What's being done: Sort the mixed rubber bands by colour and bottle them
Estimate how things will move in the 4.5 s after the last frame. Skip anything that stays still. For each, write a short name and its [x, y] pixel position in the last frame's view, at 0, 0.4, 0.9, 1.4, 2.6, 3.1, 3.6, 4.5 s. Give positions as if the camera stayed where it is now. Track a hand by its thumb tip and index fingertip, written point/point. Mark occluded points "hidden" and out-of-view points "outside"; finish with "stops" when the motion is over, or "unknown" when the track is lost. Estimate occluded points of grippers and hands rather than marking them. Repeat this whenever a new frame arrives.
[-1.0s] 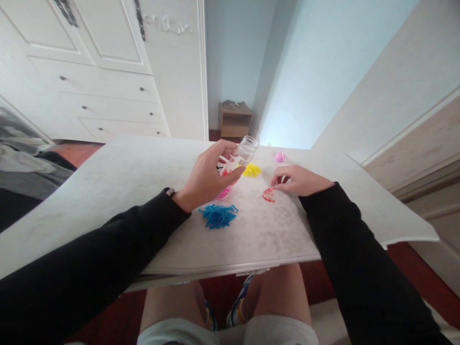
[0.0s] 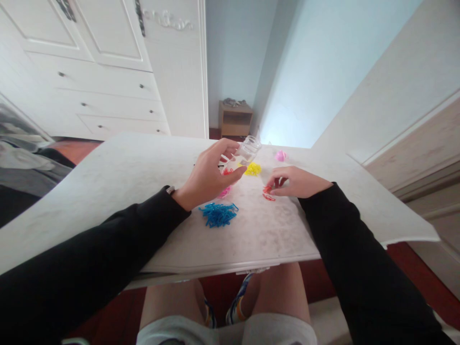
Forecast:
clear plastic bottle: [241, 156] [241, 157] [244, 169] [242, 173] [239, 149] [239, 151] [241, 156] [243, 169]
bunch of red rubber bands: [267, 190] [268, 191] [270, 167] [259, 173] hidden hidden hidden hidden
few red rubber bands: [269, 197] [269, 197] [269, 197] [269, 197] [268, 199] [266, 197] [265, 193] [251, 169]
left hand: [242, 167]/[241, 151] [241, 168]/[242, 152] [241, 177]/[246, 164] [244, 180]/[249, 167] [239, 161]/[237, 146] [239, 161]/[237, 147] [241, 166]/[241, 151] [243, 176]/[245, 162]
right hand: [271, 192]/[269, 190] [271, 191]/[273, 191] [271, 170]/[276, 170] [262, 174]/[265, 173] [274, 203]/[279, 203] [270, 198]/[275, 198] [266, 195]/[271, 197] [266, 165]/[264, 164]

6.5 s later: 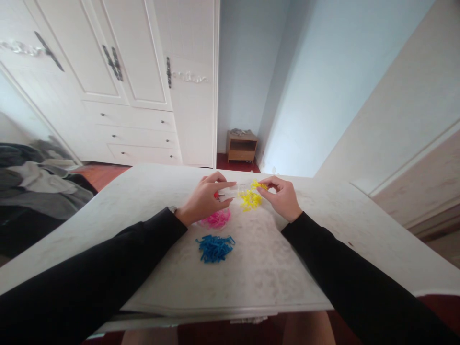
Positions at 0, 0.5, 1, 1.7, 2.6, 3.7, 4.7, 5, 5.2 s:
bunch of yellow rubber bands: [257, 185] [248, 190] [246, 191] [244, 194] [237, 196] hidden hidden hidden hidden
bunch of yellow rubber bands: hidden hidden hidden hidden hidden [254, 201] [256, 192] [251, 192] [246, 195]
left hand: [231, 197]/[237, 184] [232, 199]/[237, 185] [232, 200]/[239, 186] [234, 202]/[240, 187] [235, 201]/[240, 186] [232, 191]/[228, 178] [231, 199]/[235, 187] [231, 201]/[236, 189] [232, 202]/[238, 190]
right hand: [257, 188]/[257, 186] [247, 193]/[250, 192] [249, 193]/[248, 198] [251, 193]/[254, 193] [251, 198]/[244, 192] [259, 204]/[255, 200] [258, 193]/[259, 191] [254, 194]/[255, 194] [252, 196]/[251, 197]

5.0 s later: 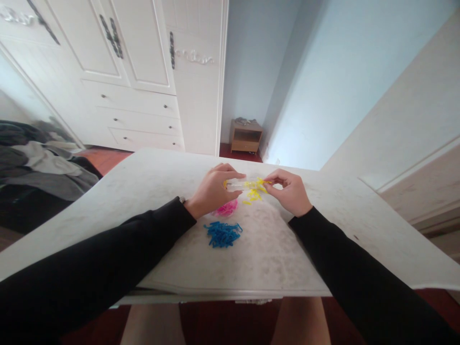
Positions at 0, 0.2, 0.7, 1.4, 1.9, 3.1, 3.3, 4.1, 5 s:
clear plastic bottle: [241, 184] [241, 185] [241, 186] [240, 185] [241, 185] [237, 170] [238, 171] [238, 171] [239, 175]
bunch of yellow rubber bands: [260, 182] [256, 184] [253, 185] [252, 185] [251, 185] hidden hidden hidden hidden
bunch of yellow rubber bands: hidden hidden hidden hidden hidden [254, 194] [256, 191] [257, 195] [265, 188]
left hand: [239, 190]/[245, 178] [240, 191]/[247, 179] [244, 192]/[249, 179] [244, 191]/[248, 178] [246, 191]/[249, 178] [241, 177]/[238, 161] [240, 178]/[238, 162] [240, 179]/[239, 163] [241, 182]/[243, 167]
right hand: [263, 184]/[264, 183] [261, 186]/[260, 186] [260, 184]/[258, 188] [260, 185]/[260, 186] [264, 181]/[262, 182] [252, 200]/[254, 203] [255, 195]/[257, 200] [254, 201]/[256, 195] [264, 187]/[266, 189]

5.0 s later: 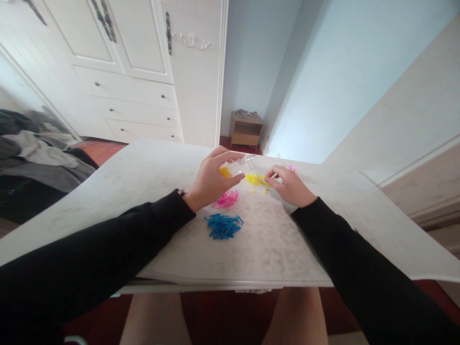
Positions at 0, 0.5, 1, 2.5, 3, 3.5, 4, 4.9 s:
clear plastic bottle: [240, 167] [242, 177] [243, 178] [238, 160] [241, 167] [241, 176] stops
bunch of yellow rubber bands: [267, 180] [255, 179] [254, 178] hidden hidden hidden hidden hidden
bunch of yellow rubber bands: hidden hidden hidden [254, 178] [270, 170] [256, 176] [250, 178] [250, 177]
left hand: [242, 173]/[245, 158] [241, 182]/[250, 169] [245, 183]/[252, 169] [241, 166]/[239, 152] [239, 174]/[242, 160] [242, 182]/[248, 169] [243, 184]/[249, 170] [246, 184]/[251, 170]
right hand: [265, 179]/[267, 181] [259, 177]/[260, 178] [260, 175]/[261, 177] [253, 181]/[248, 180] [262, 173]/[269, 169] [256, 178]/[258, 178] [256, 178]/[254, 182] [260, 173]/[262, 173]

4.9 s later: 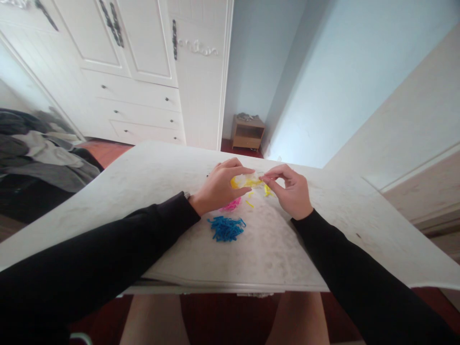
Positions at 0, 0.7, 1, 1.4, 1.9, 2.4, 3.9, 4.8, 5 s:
clear plastic bottle: [246, 180] [236, 163] [237, 163] [242, 166] [240, 165] [241, 166] [244, 178] [244, 181] [243, 174]
bunch of yellow rubber bands: hidden [254, 182] [249, 184] [253, 183] [252, 191] [252, 190] [261, 177] [253, 181] hidden
left hand: [249, 187]/[254, 174] [240, 162]/[232, 155] [240, 162]/[233, 154] [245, 168]/[239, 158] [243, 168]/[238, 156] [245, 169]/[239, 157] [245, 186]/[249, 172] [248, 189]/[251, 175] [248, 181]/[248, 167]
right hand: [264, 177]/[266, 177] [252, 188]/[252, 180] [248, 189]/[244, 182] [244, 188]/[242, 183] [253, 191]/[250, 188] [255, 195]/[252, 192] [263, 179]/[265, 180] [263, 178]/[262, 177] [271, 173]/[269, 174]

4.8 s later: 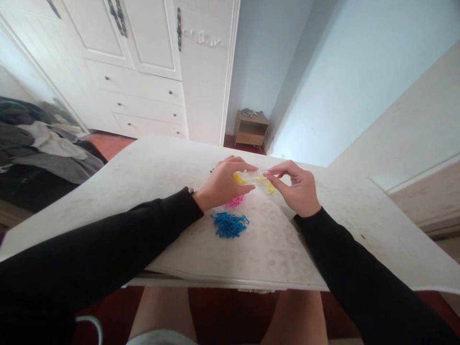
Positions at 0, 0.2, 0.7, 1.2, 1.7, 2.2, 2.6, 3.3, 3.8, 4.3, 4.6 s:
clear plastic bottle: [249, 177] [248, 170] [248, 163] [247, 170] [249, 174] [249, 174] [248, 175] [247, 162] [249, 164] [250, 169] [249, 170]
bunch of yellow rubber bands: hidden hidden [262, 179] [271, 171] [265, 174] [258, 176] [255, 177] hidden hidden hidden hidden
few yellow rubber bands: hidden hidden hidden hidden hidden hidden hidden [266, 178] [268, 180] [274, 176] [273, 171]
left hand: [252, 186]/[257, 172] [254, 178]/[254, 164] [253, 172]/[251, 158] [247, 178]/[250, 165] [248, 182]/[253, 169] [249, 182]/[253, 171] [248, 183]/[253, 170] [250, 167]/[248, 155] [251, 170]/[249, 157] [252, 176]/[252, 162] [247, 179]/[249, 166]
right hand: [269, 176]/[268, 175] [277, 171]/[276, 171] [259, 182]/[256, 175] [270, 170]/[272, 168] [263, 175]/[269, 172] [263, 176]/[268, 172] [263, 175]/[267, 171] [266, 182]/[269, 174] [270, 185]/[268, 180] [274, 175]/[275, 172] [272, 173]/[275, 171]

